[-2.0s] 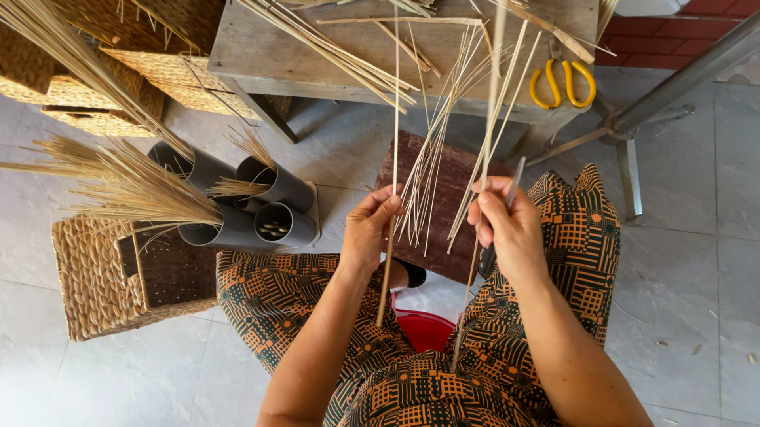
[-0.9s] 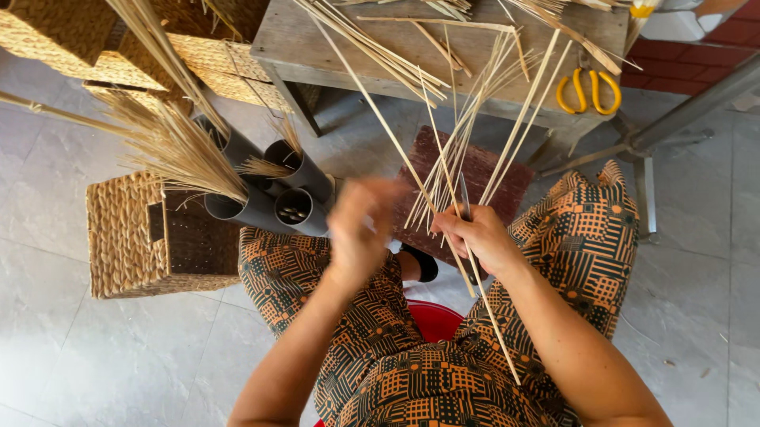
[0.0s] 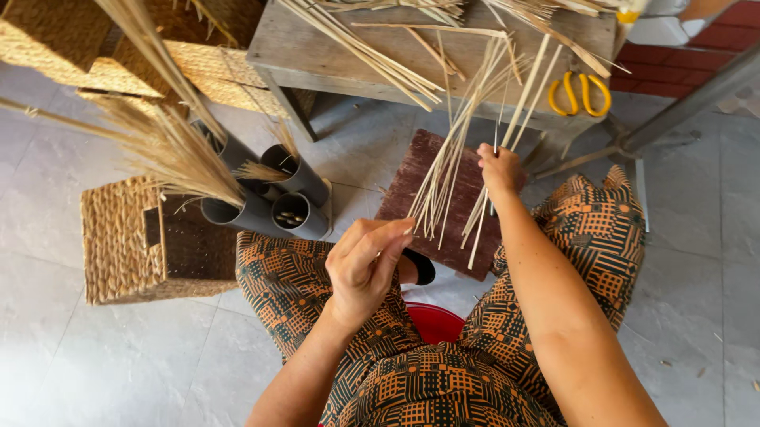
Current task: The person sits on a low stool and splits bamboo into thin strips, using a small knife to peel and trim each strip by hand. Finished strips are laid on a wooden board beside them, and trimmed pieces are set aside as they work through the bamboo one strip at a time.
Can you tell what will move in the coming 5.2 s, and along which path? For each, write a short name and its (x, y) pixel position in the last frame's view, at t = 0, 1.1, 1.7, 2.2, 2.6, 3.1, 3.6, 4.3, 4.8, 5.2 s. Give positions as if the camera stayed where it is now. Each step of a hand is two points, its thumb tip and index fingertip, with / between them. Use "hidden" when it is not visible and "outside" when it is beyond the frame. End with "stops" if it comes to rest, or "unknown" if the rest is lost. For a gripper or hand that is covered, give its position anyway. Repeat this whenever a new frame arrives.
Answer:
small black-handled knife: (496, 145) (446, 272) (451, 288) (452, 288) (454, 293) (454, 292) (448, 290) (431, 297) (426, 285) (432, 281)
thin bamboo strip: (410, 231) (398, 241) (415, 249) (415, 249) (418, 252) (420, 252) (418, 249) (396, 247) (393, 230) (396, 217)
thin bamboo strip: (505, 154) (509, 129) stops
left hand: (408, 234)/(406, 221) (397, 226)/(390, 207) (422, 246)/(416, 224) (422, 248)/(418, 226) (421, 249)/(418, 228) (422, 251)/(420, 234) (418, 241)/(405, 232) (399, 238)/(389, 233) (384, 222)/(367, 188) (399, 220)/(398, 212)
right hand: (479, 139)/(477, 148) (449, 248)/(420, 212) (454, 261)/(424, 223) (454, 261)/(428, 225) (455, 261)/(432, 230) (452, 255)/(434, 234) (441, 253)/(423, 231) (416, 257)/(397, 238) (409, 247)/(395, 236) (409, 240)/(395, 223)

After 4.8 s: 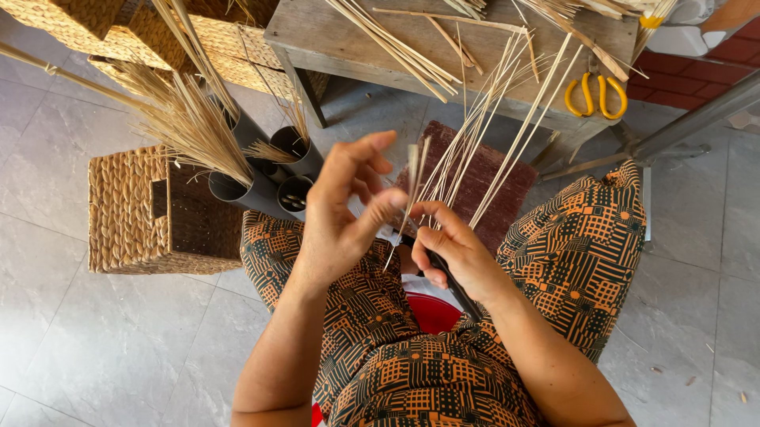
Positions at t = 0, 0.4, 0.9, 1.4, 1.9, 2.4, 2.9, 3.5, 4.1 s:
small black-handled knife: (437, 268) (443, 264) (437, 266) (434, 266) (435, 275) (529, 189) (569, 129) (580, 123) (575, 128)
thin bamboo strip: (407, 211) (413, 197) (397, 160) (394, 166) (369, 147) (378, 139) (460, 124) hidden hidden
left hand: (405, 196)/(391, 161) (417, 199)/(416, 190) (410, 184)/(406, 158) (406, 181)/(408, 174) (378, 139)/(380, 138) (386, 141)/(388, 149) (467, 140)/(455, 139) (483, 133)/(476, 132) (489, 146)/(476, 146)
right hand: (423, 229)/(409, 217) (423, 222)/(410, 204) (416, 232)/(405, 223) (414, 234)/(404, 226) (412, 248)/(404, 242) (536, 145)/(521, 137) (584, 85)/(569, 78) (597, 82)/(579, 76) (592, 84)/(571, 80)

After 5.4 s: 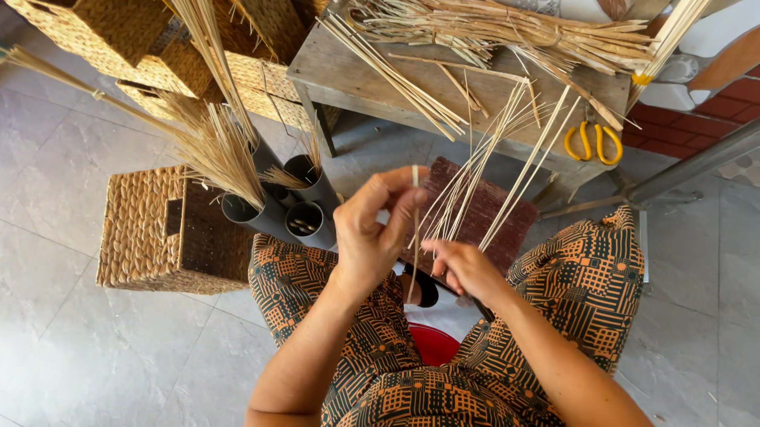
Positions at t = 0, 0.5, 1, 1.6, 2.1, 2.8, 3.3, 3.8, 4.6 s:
small black-handled knife: (451, 288) (493, 296) (492, 300) (491, 303) (490, 300) (487, 301) (493, 304) (489, 301) (483, 308)
thin bamboo strip: (416, 231) (458, 243) (462, 242) (464, 244) (466, 245) (465, 247) stops
left hand: (420, 191)/(417, 172) (464, 251)/(463, 227) (468, 253)/(464, 230) (466, 254)/(465, 230) (468, 255)/(467, 232) (471, 254)/(464, 245) (467, 261)/(464, 252) (469, 258)/(468, 248) (461, 256)/(456, 248)
right hand: (436, 249)/(427, 255) (498, 268)/(475, 226) (497, 271)/(476, 232) (494, 273)/(476, 234) (493, 271)/(477, 236) (490, 272)/(474, 241) (497, 275)/(479, 241) (496, 272)/(477, 245) (488, 276)/(470, 249)

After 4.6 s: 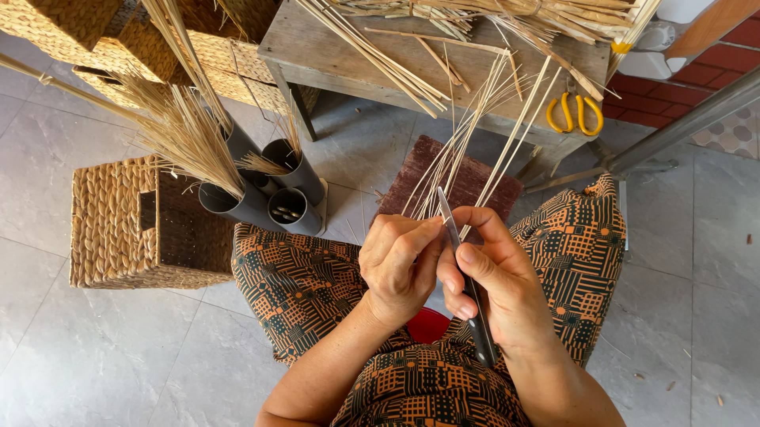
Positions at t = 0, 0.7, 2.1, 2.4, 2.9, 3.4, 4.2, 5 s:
small black-handled knife: (467, 279) (469, 271) (454, 276) (437, 274) (453, 270) (438, 274) (495, 234) (593, 164)
thin bamboo strip: (443, 222) (444, 225) (439, 217) (418, 193) (442, 163) (418, 163) (389, 149) (461, 136)
left hand: (443, 228)/(437, 220) (438, 228)/(438, 219) (440, 218)/(433, 201) (422, 151)/(410, 155) (439, 215)/(437, 193) (423, 173)/(421, 175) (393, 148)/(393, 155) (475, 124)/(465, 123)
right hand: (471, 246)/(452, 221) (474, 242)/(457, 216) (445, 234)/(439, 223) (423, 243)/(417, 238) (436, 230)/(431, 230) (425, 245)/(422, 248) (496, 203)/(481, 198) (608, 137)/(596, 126)

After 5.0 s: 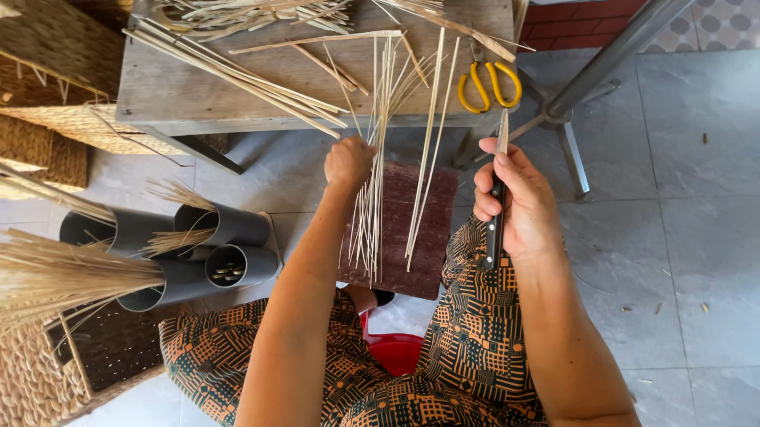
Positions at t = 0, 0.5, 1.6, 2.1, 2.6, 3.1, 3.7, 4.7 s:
small black-handled knife: (498, 192) (498, 193) (451, 258) (401, 345) outside outside outside outside
thin bamboo strip: (426, 142) (426, 142) (430, 212) (367, 283) (353, 371) (303, 371) (301, 368) (290, 380)
left hand: (378, 143)/(368, 144) (424, 183)/(413, 183) (402, 313)/(398, 308) (328, 336)/(321, 302) outside outside outside outside
right hand: (505, 159)/(491, 145) (505, 159)/(489, 146) (432, 227)/(420, 229) (362, 316)/(358, 317) (411, 402)/(370, 356) outside outside outside

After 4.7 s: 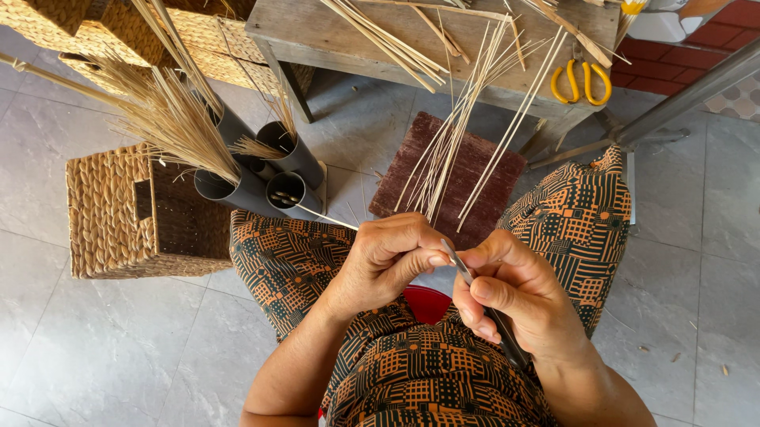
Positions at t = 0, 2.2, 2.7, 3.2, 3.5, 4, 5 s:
small black-handled knife: (487, 305) hidden hidden hidden (587, 345) (571, 336) (541, 319)
thin bamboo strip: (380, 235) (340, 265) (346, 264) (368, 291) (389, 309) (407, 327) (427, 297)
left hand: (447, 259)/(447, 258) outside/(415, 425) (413, 423)/(430, 414) (426, 420)/(433, 381) (419, 408)/(423, 355) (414, 336)/(411, 323) (400, 293)/(414, 290)

